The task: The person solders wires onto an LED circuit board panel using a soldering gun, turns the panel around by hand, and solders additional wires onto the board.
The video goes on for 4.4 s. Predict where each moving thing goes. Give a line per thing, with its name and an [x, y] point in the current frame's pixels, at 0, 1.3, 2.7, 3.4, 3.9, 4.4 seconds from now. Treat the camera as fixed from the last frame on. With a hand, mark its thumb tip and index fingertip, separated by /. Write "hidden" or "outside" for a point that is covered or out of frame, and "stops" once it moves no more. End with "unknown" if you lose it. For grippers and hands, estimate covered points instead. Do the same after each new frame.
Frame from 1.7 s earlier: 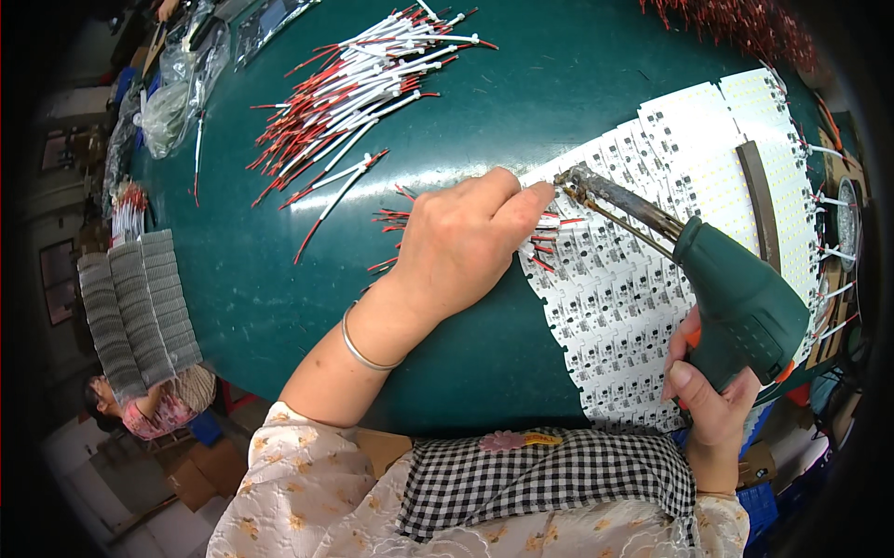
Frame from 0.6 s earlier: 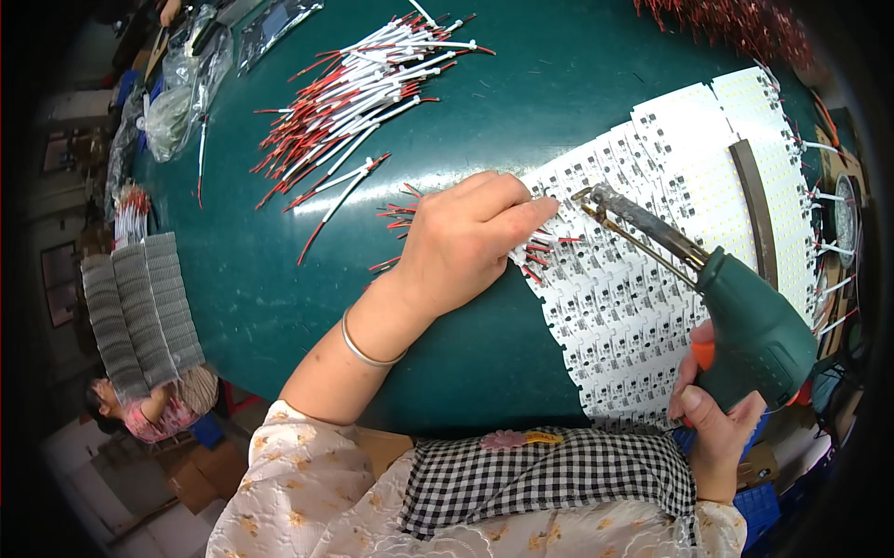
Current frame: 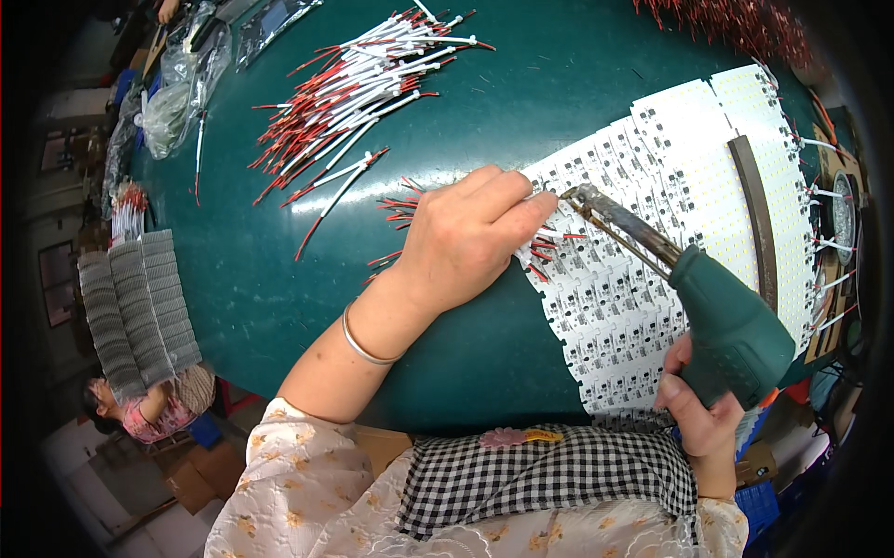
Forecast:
green soldering gun: [718, 303] [761, 273] [781, 264] [741, 297] [728, 300] [835, 290]
left hand: [512, 222]/[542, 201] [515, 205]/[550, 183] [525, 212]/[551, 180] [530, 213]/[558, 192] stops
right hand: [661, 384]/[688, 325] [713, 364]/[727, 292] [720, 363]/[733, 288] [684, 378]/[703, 323] [670, 383]/[692, 325] [775, 395]/[794, 308]

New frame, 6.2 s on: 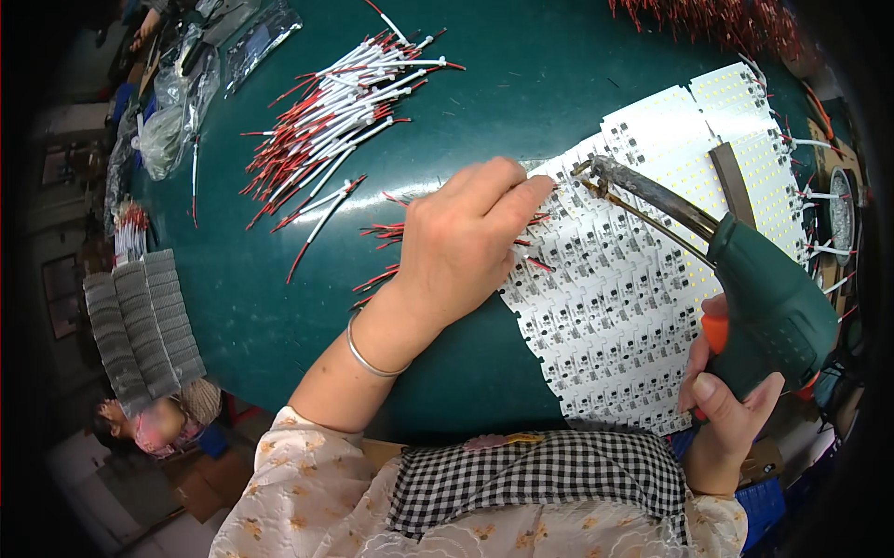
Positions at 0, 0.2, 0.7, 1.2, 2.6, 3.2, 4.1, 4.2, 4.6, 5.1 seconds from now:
green soldering gun: [754, 272] [759, 270] [745, 269] [733, 269] [730, 304] [802, 288] [784, 271] [784, 270] [779, 268] [772, 268]
left hand: [504, 216]/[549, 178] [504, 214]/[542, 186] [505, 218]/[549, 193] [505, 222]/[550, 190] [517, 223]/[553, 202] [527, 223]/[554, 204] [525, 191]/[563, 146] [529, 184]/[558, 148] [527, 200]/[560, 180] [528, 193]/[562, 176]
right hand: [703, 372]/[723, 293] [705, 367]/[727, 287] [691, 368]/[716, 291] [676, 369]/[696, 311] [669, 389]/[688, 333] [741, 389]/[757, 305] [729, 381]/[740, 295] [728, 379]/[740, 294] [725, 378]/[736, 293] [717, 375]/[732, 292]

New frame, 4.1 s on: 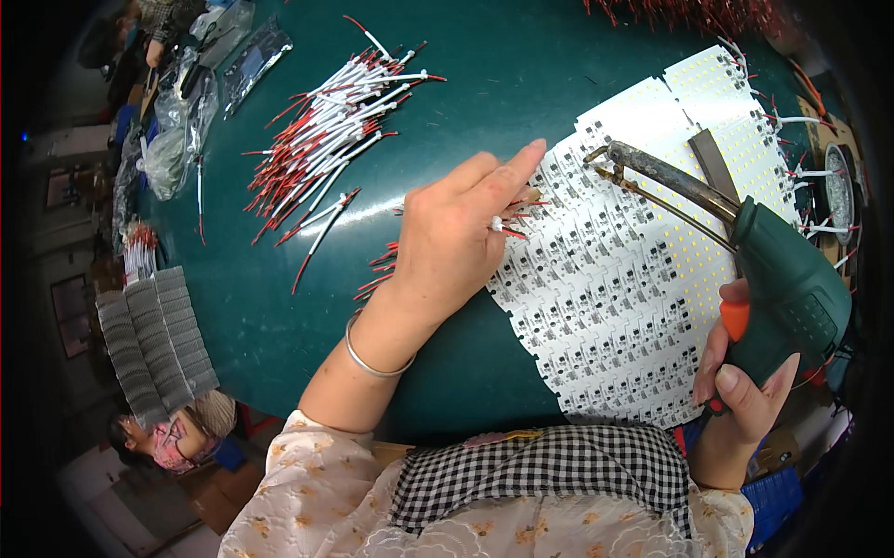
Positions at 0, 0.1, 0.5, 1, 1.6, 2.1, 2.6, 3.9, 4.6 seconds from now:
green soldering gun: [775, 254] [775, 253] [770, 251] [762, 251] [727, 257] [771, 251] [756, 281] [788, 272] [796, 282]
small bunch of red and white wires: [454, 240] [454, 239] [459, 247] [456, 242] [457, 239] [457, 239] [461, 230] [458, 236] [420, 185]
left hand: [509, 194]/[540, 147] [512, 187]/[535, 150] [512, 203]/[540, 180] [513, 196]/[542, 177] [507, 201]/[539, 183] [507, 198]/[542, 179] [517, 201]/[552, 190] [502, 201]/[547, 191] [475, 173]/[464, 156]
right hand: [721, 370]/[733, 282] [720, 368]/[733, 280] [716, 367]/[729, 280] [708, 365]/[724, 280] [678, 359]/[694, 298] [713, 363]/[726, 285] [700, 371]/[719, 308] [724, 377]/[738, 294] [736, 380]/[751, 293]

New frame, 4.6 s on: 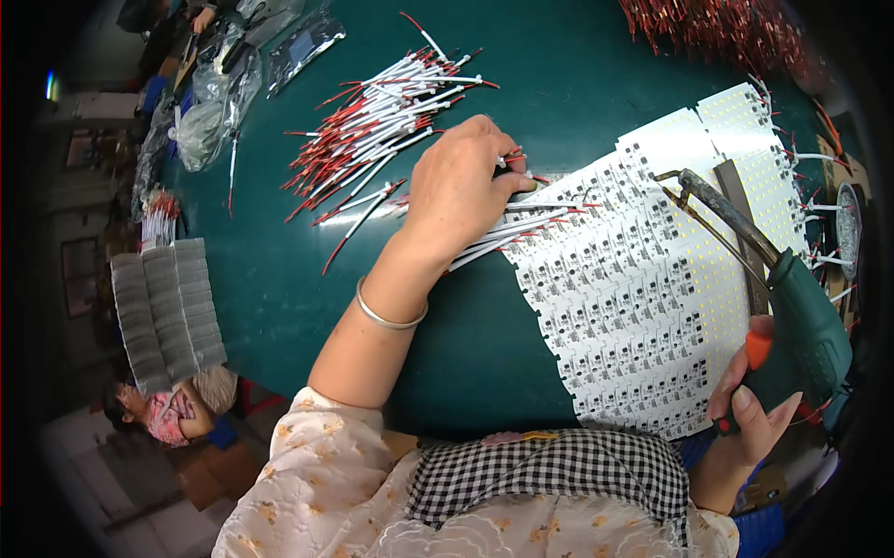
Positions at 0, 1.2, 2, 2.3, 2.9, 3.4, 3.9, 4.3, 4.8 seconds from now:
green soldering gun: [802, 303] [761, 274] [799, 288] [782, 305] [748, 314] [822, 297] [802, 282] [792, 280] [780, 276]
small bunch of red and white wires: [464, 181] [504, 224] [504, 227] [502, 220] [503, 221] [512, 214] [513, 213] [512, 220] [517, 220]
left hand: [517, 177]/[509, 159] [558, 194]/[590, 181] [546, 196]/[591, 182] [553, 199]/[602, 193] [552, 205]/[600, 194] [563, 202]/[605, 191] [568, 173]/[592, 159] [568, 184]/[604, 171] [572, 190]/[604, 182]
right hand: [743, 387]/[760, 313] [708, 361]/[727, 300] [731, 378]/[751, 311] [724, 380]/[745, 323] [689, 384]/[719, 334] [758, 391]/[777, 317] [743, 376]/[760, 303] [737, 365]/[757, 295] [728, 356]/[748, 294]

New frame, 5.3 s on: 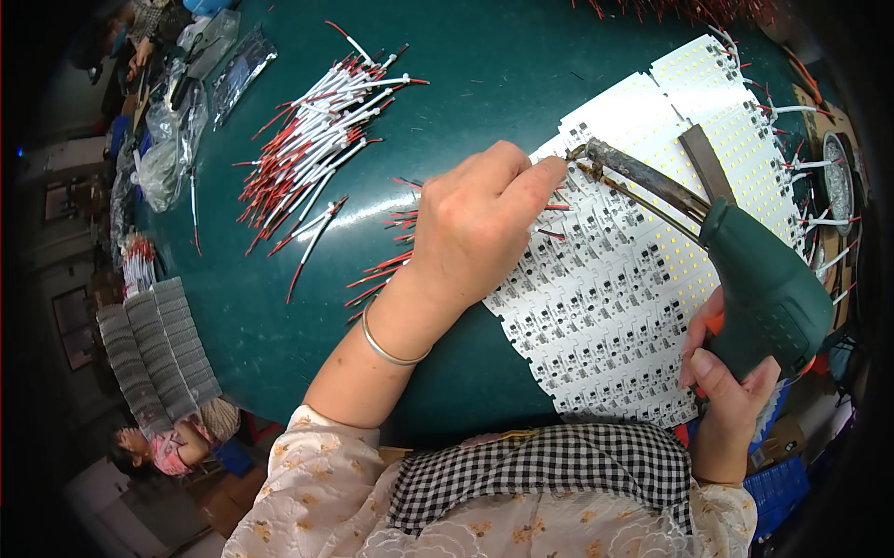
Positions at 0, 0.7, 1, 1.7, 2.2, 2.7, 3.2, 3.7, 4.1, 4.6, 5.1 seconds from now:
green soldering gun: [749, 257] [794, 264] [782, 279] [740, 296] [851, 280] [800, 245] [779, 240] [765, 237] [756, 237] [803, 234] [788, 277]
left hand: [517, 189]/[553, 166] [513, 189]/[552, 164] [519, 190]/[562, 173] [522, 201]/[566, 176] [546, 201]/[566, 176] [514, 166]/[551, 143] [504, 175]/[552, 147] [505, 176]/[557, 146] [512, 175]/[559, 146] [524, 169]/[555, 152] [516, 182]/[570, 161]
right hand: [692, 361]/[714, 285] [728, 370]/[746, 285] [717, 375]/[739, 296] [679, 378]/[706, 322] [801, 388]/[832, 305] [748, 348]/[769, 261] [720, 350]/[745, 260] [709, 346]/[734, 262] [702, 340]/[720, 273] [737, 348]/[752, 266] [723, 369]/[747, 295]

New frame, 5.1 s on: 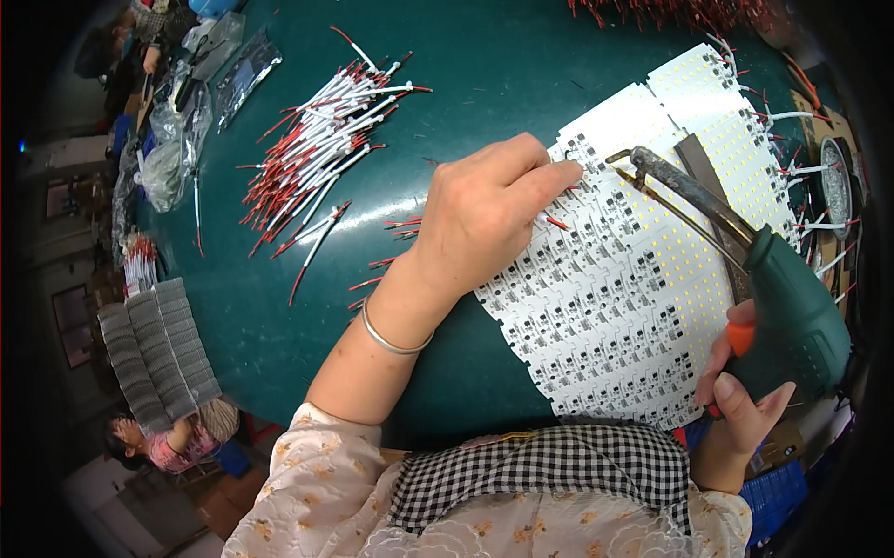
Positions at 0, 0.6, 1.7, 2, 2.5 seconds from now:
green soldering gun: [784, 282] [744, 290] [779, 284] [794, 294] [820, 360]
small bunch of red and white wires: [467, 226] [470, 233] [472, 237] [470, 235] [417, 306]
left hand: [517, 189]/[569, 168] [534, 187]/[571, 167] [544, 189]/[565, 173] [544, 188]/[567, 170] [460, 279]/[481, 233]
right hand: [718, 372]/[743, 300] [680, 374]/[710, 315] [704, 366]/[732, 294] [726, 377]/[753, 298] [741, 433]/[792, 361]

